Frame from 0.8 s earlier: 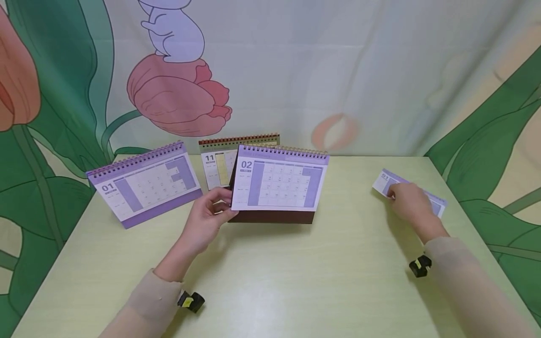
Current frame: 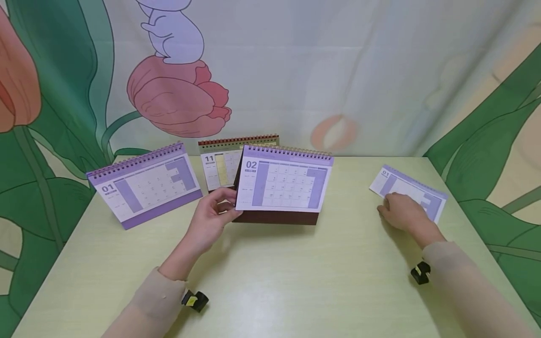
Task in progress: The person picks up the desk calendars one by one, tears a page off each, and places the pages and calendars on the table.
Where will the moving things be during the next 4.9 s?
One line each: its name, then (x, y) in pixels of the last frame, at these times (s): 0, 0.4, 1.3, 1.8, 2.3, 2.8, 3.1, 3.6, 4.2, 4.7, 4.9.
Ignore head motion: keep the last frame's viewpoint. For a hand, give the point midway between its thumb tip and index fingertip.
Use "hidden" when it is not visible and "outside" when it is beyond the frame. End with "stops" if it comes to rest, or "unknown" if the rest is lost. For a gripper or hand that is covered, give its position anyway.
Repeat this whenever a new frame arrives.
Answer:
purple desk calendar with brown base: (282, 185) (288, 183) (318, 178) (324, 173) (327, 169) stops
left hand: (239, 201) (244, 200) (270, 192) (278, 187) (283, 185) (284, 182) (284, 183) (282, 180) (277, 184) (270, 190) (265, 195)
right hand: (364, 205) (362, 198) (358, 201) (352, 212) (349, 217) (350, 217) (351, 217) (351, 218) (349, 218) (340, 221) (336, 220)

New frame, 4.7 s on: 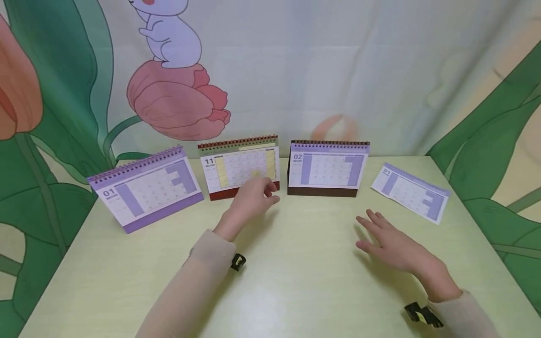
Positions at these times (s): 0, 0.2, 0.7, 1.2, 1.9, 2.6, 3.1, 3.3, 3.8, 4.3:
left hand: (271, 191) (266, 196) (242, 198) (222, 193) (212, 185) (218, 193) (217, 192) (219, 191) (218, 192) (218, 185)
right hand: (341, 222) (337, 221) (334, 215) (328, 215) (323, 218) (319, 220) stops

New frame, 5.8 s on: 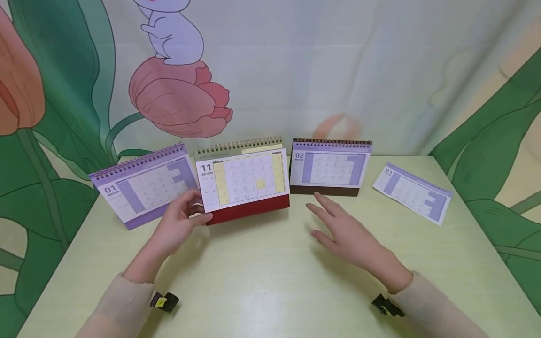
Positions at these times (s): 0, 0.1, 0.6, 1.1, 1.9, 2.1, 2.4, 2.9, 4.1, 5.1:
green and yellow desk calendar with red base: (243, 180) (246, 182) (265, 195) (285, 199) (296, 198) (297, 199) (297, 199) (298, 199) (301, 201) (295, 194)
yellow November calendar page: (243, 177) (246, 179) (265, 191) (285, 195) (296, 193) (297, 193) (298, 193) (298, 193) (304, 192) (300, 182)
left hand: (213, 201) (215, 203) (230, 214) (248, 216) (258, 216) stops
right hand: (300, 212) (297, 211) (285, 211) (278, 214) (279, 209) (279, 208) (281, 208) (281, 209) (288, 210) (293, 206)

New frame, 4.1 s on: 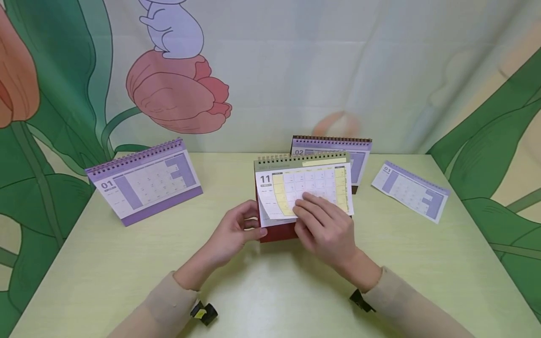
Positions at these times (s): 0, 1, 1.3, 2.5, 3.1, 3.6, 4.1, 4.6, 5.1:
green and yellow desk calendar with red base: (301, 198) (295, 191) (295, 193) (295, 200) (294, 198) (292, 198) (291, 198) (300, 199) (288, 199)
yellow November calendar page: (303, 189) (300, 179) (304, 181) (309, 187) (313, 187) (319, 186) (330, 178) (342, 176) (346, 172)
left hand: (262, 216) (261, 212) (259, 213) (258, 216) (255, 213) (253, 212) (251, 212) (253, 212) (243, 212)
right hand: (288, 207) (293, 203) (301, 204) (309, 204) (311, 204) (321, 200) (336, 187) (348, 173) (354, 173)

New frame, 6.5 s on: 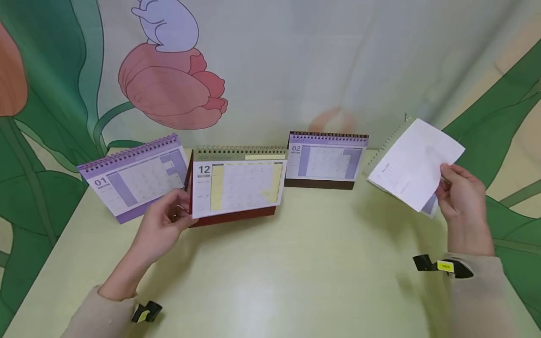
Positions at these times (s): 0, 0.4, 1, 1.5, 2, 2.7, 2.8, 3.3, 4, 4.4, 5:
green and yellow desk calendar with red base: (237, 185) (240, 182) (238, 176) (237, 171) (236, 166) stops
yellow November calendar page: (415, 164) (413, 164) (424, 162) (427, 159) (426, 162) (419, 150) (415, 150) (405, 161) (413, 176) (411, 178) (410, 180)
left hand: (200, 207) (201, 203) (202, 199) (203, 196) (203, 193) stops
right hand: (414, 164) (411, 167) (419, 168) (420, 164) (418, 162) (411, 158) (408, 158) (393, 164) (381, 180) (376, 183) (372, 188)

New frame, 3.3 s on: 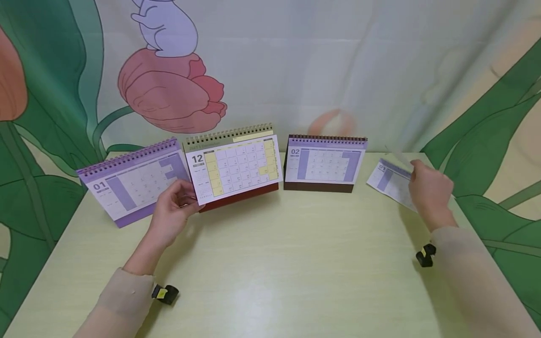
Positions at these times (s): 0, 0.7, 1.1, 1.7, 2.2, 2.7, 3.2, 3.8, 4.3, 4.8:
yellow November calendar page: (404, 163) (412, 178) (411, 181) (409, 182) (409, 183) stops
left hand: (202, 195) (203, 196) (203, 195) (202, 194) (204, 193) (209, 190) (210, 186) (209, 181) stops
right hand: (392, 167) (381, 183) (376, 186) (372, 191) (365, 187) (353, 192) (335, 202) (325, 208) stops

